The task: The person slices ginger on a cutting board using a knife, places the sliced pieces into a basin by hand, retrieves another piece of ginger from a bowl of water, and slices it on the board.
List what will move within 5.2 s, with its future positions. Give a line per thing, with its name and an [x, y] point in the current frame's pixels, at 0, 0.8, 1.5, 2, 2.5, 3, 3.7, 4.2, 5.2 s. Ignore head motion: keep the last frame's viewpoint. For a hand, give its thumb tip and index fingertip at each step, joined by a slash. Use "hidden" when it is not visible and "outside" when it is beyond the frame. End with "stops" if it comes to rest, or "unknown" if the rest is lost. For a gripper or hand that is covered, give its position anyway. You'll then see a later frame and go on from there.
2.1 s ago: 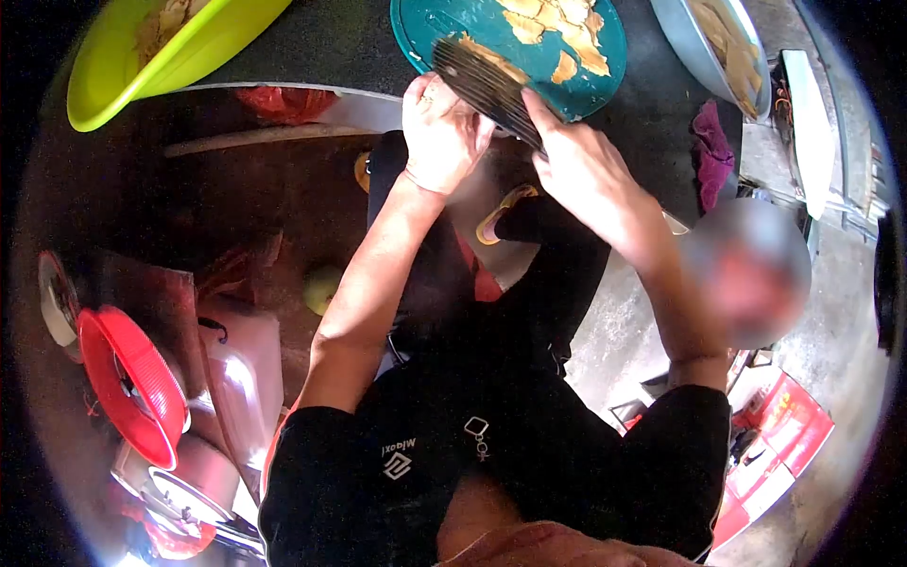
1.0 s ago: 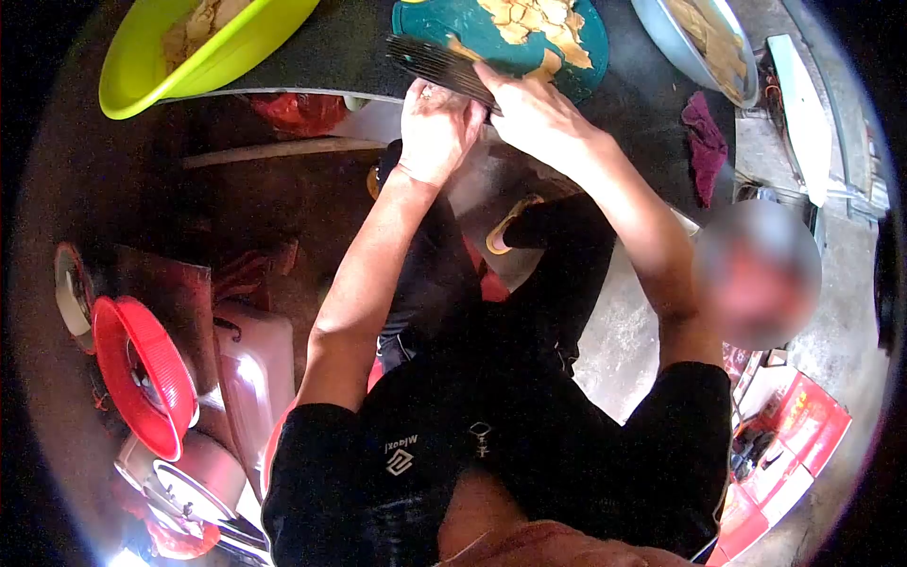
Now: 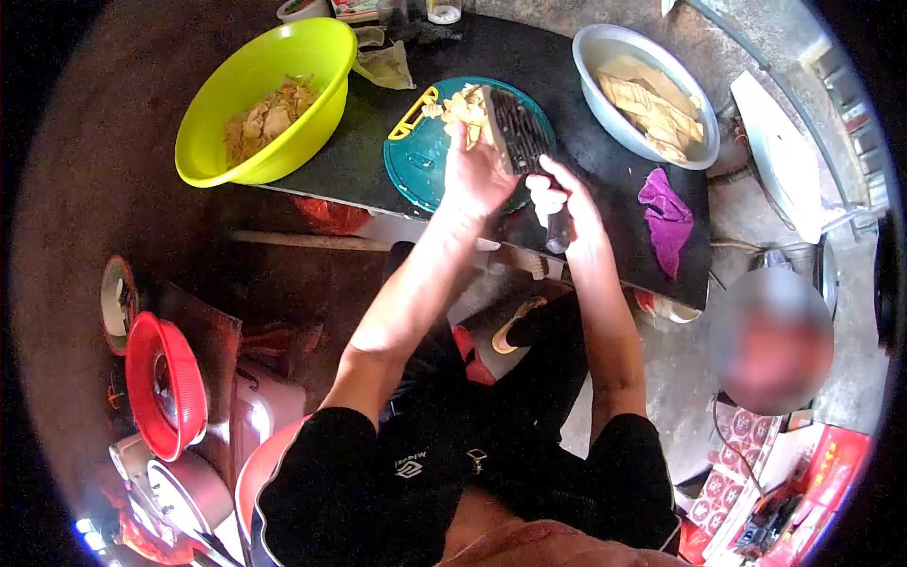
black ribbed cleaver: [519, 135] [550, 134] [477, 71] [268, 51] [341, 13] [559, 126] [638, 218] [659, 242] [644, 256]
round teal cutting board: [471, 146] [471, 146] [471, 146] [471, 146] [471, 146] [471, 146] [471, 146] [472, 148] [516, 173]
large heap of ginger slices: [466, 113] [502, 122] [451, 32] [277, 113] stops
small ginger slice: [503, 175] [503, 175] [503, 175] [503, 175] [503, 175] [503, 175] [378, 64] hidden hidden
left hand: [460, 122]/[505, 114] [485, 95]/[474, 85] [479, 39]/[435, 27] [248, 83]/[241, 78] [258, 101]/[249, 78] [493, 150]/[484, 116] [400, 71]/[397, 62] [496, 166]/[496, 129] [407, 201]/[406, 231]
right hand: [545, 158]/[542, 176] [552, 153]/[553, 159] [466, 86]/[466, 93] [276, 47]/[283, 56] [357, 9]/[361, 22] [572, 169]/[575, 172] [637, 266]/[635, 262] [656, 294]/[652, 293] [646, 311]/[640, 310]

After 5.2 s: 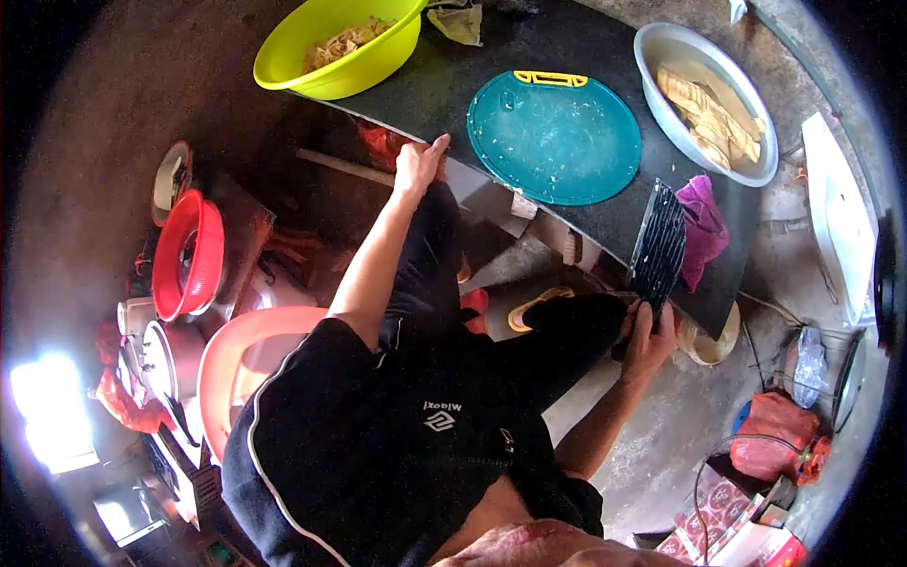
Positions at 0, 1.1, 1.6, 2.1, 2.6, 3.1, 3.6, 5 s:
black ribbed cleaver: [658, 244] [634, 251] [637, 251] [615, 218] [672, 251] [695, 293] [654, 242] [582, 154]
long flat piece of ginger: hidden hidden hidden [708, 134] [708, 134] [711, 124] [564, 89] [530, 142]
left hand: [445, 137]/[438, 165] [520, 177]/[515, 191] [489, 178]/[497, 180] [330, 9]/[321, 6] [709, 107]/[695, 103] [716, 114]/[709, 107] [569, 85]/[570, 87] [529, 140]/[529, 127]
right hand: [646, 303]/[640, 301] [621, 309]/[621, 303] [623, 310]/[620, 306] [606, 276]/[608, 270] [649, 300]/[641, 303] [670, 337]/[659, 336] [631, 294]/[624, 296] [571, 210]/[584, 193]

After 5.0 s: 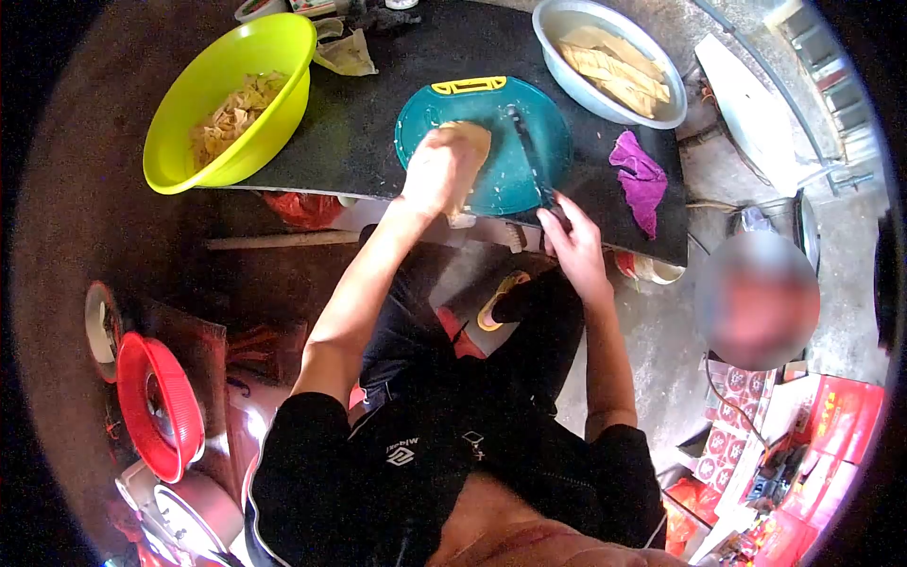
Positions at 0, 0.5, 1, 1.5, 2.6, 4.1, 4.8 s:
black ribbed cleaver: [531, 159] [493, 162] [463, 137] [493, 156] [469, 148] [462, 127] [487, 158]
long flat piece of ginger: [466, 159] [460, 161] [462, 182] [465, 160] [471, 171] [467, 169] [467, 161]
right hand: [541, 217]/[543, 194] [508, 201]/[519, 176] [483, 167]/[494, 147] [516, 187]/[519, 167] [493, 179]/[498, 160] [477, 152]/[493, 143] [519, 197]/[510, 178]

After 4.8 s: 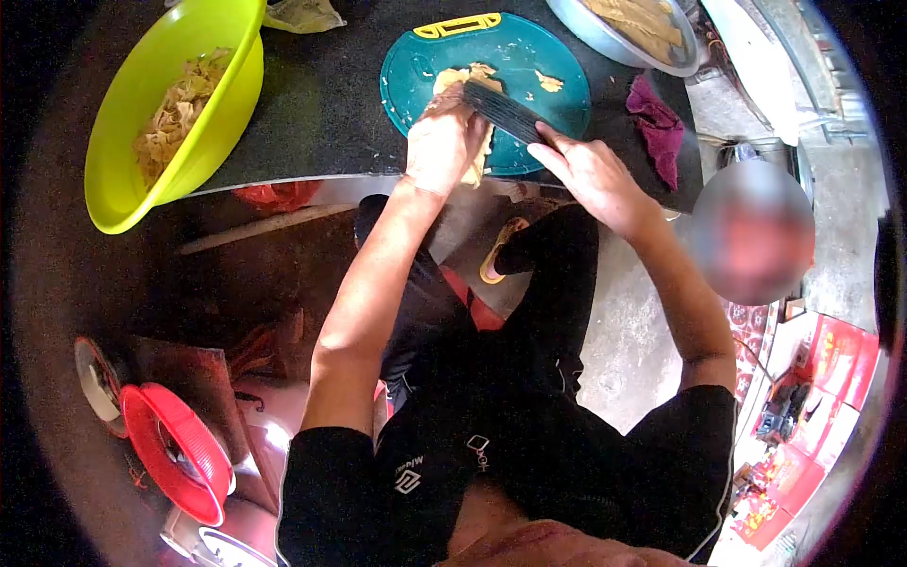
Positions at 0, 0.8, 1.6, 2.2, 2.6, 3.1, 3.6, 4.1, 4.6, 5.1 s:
black ribbed cleaver: [505, 113] [527, 98] [497, 108] [529, 83] [474, 96] [480, 95] [505, 108] [440, 78] [456, 74] [488, 103]
small pile of thin ginger slices: [548, 82] [548, 82] [548, 82] [530, 64] [517, 48] stops
right hand: [549, 159]/[533, 136] [555, 136]/[554, 122] [519, 147]/[528, 111] [559, 119]/[560, 106] [513, 131]/[510, 105] [514, 144]/[509, 106] [559, 151]/[539, 131] [473, 114]/[477, 83] [481, 104]/[483, 78] [523, 139]/[520, 116]

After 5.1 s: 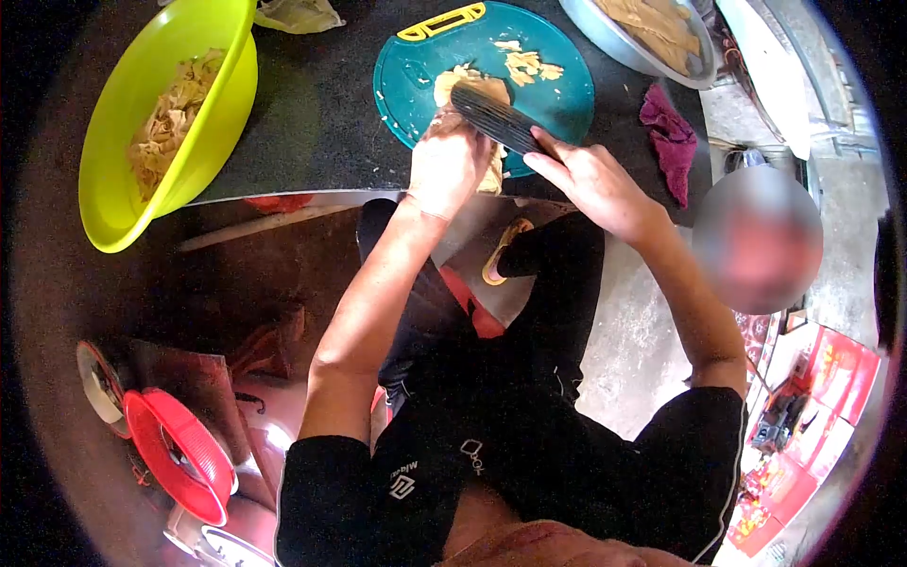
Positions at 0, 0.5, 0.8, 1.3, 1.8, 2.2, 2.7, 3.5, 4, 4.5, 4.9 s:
black ribbed cleaver: [496, 119] [495, 114] [495, 111] [494, 106] [493, 108] [482, 93] [528, 75] [458, 97] [490, 105] [497, 125] [444, 97]
long flat piece of ginger: [480, 125] [457, 84] [467, 100] [483, 128] [485, 127] [491, 132] [479, 104] [459, 125] [469, 117] [478, 105] [453, 126]
left hand: [486, 133]/[480, 118] [492, 136]/[481, 123] [490, 135]/[479, 126] [491, 129]/[487, 118] [490, 130]/[482, 125] [498, 126]/[485, 125] [497, 124]/[473, 83] [488, 146]/[481, 139] [490, 147]/[489, 132] [486, 153]/[478, 137] [482, 150]/[473, 150]
right hand: [533, 161]/[530, 133] [535, 153]/[538, 123] [520, 154]/[514, 120] [531, 140]/[527, 115] [520, 148]/[527, 116] [509, 122]/[515, 97] [555, 99]/[552, 118] [490, 133]/[499, 101] [516, 143]/[527, 112] [532, 166]/[537, 137] [470, 137]/[482, 100]

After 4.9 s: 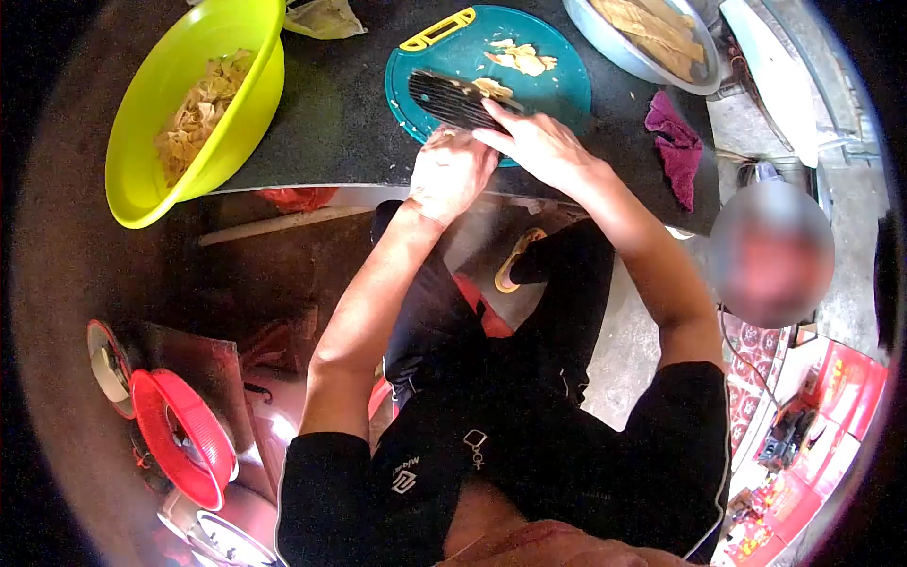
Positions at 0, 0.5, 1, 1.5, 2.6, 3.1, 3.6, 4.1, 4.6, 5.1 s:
black ribbed cleaver: [456, 101] [463, 94] [502, 127] [457, 86] [447, 105] [465, 88] [545, 41] [542, 61] [526, 123] [521, 124]
long flat piece of ginger: [465, 128] [475, 123] [476, 113] [468, 119] [469, 131] [477, 125] [485, 100] [502, 116] [492, 126] [490, 131]
left hand: [492, 151]/[482, 151] [494, 148]/[492, 136] [491, 149]/[489, 140] [496, 141]/[492, 130] [491, 152]/[486, 148] [492, 146]/[494, 132] [476, 125]/[491, 97] [489, 117]/[472, 74] [497, 117]/[499, 103] [493, 120]/[495, 110]
right hand: [479, 137]/[492, 105] [489, 124]/[501, 101] [542, 165]/[550, 141] [485, 116]/[494, 87] [482, 133]/[480, 99] [495, 120]/[504, 96] [568, 65]/[560, 81] [568, 92]/[559, 105] [549, 166]/[561, 142] [545, 166]/[556, 143]

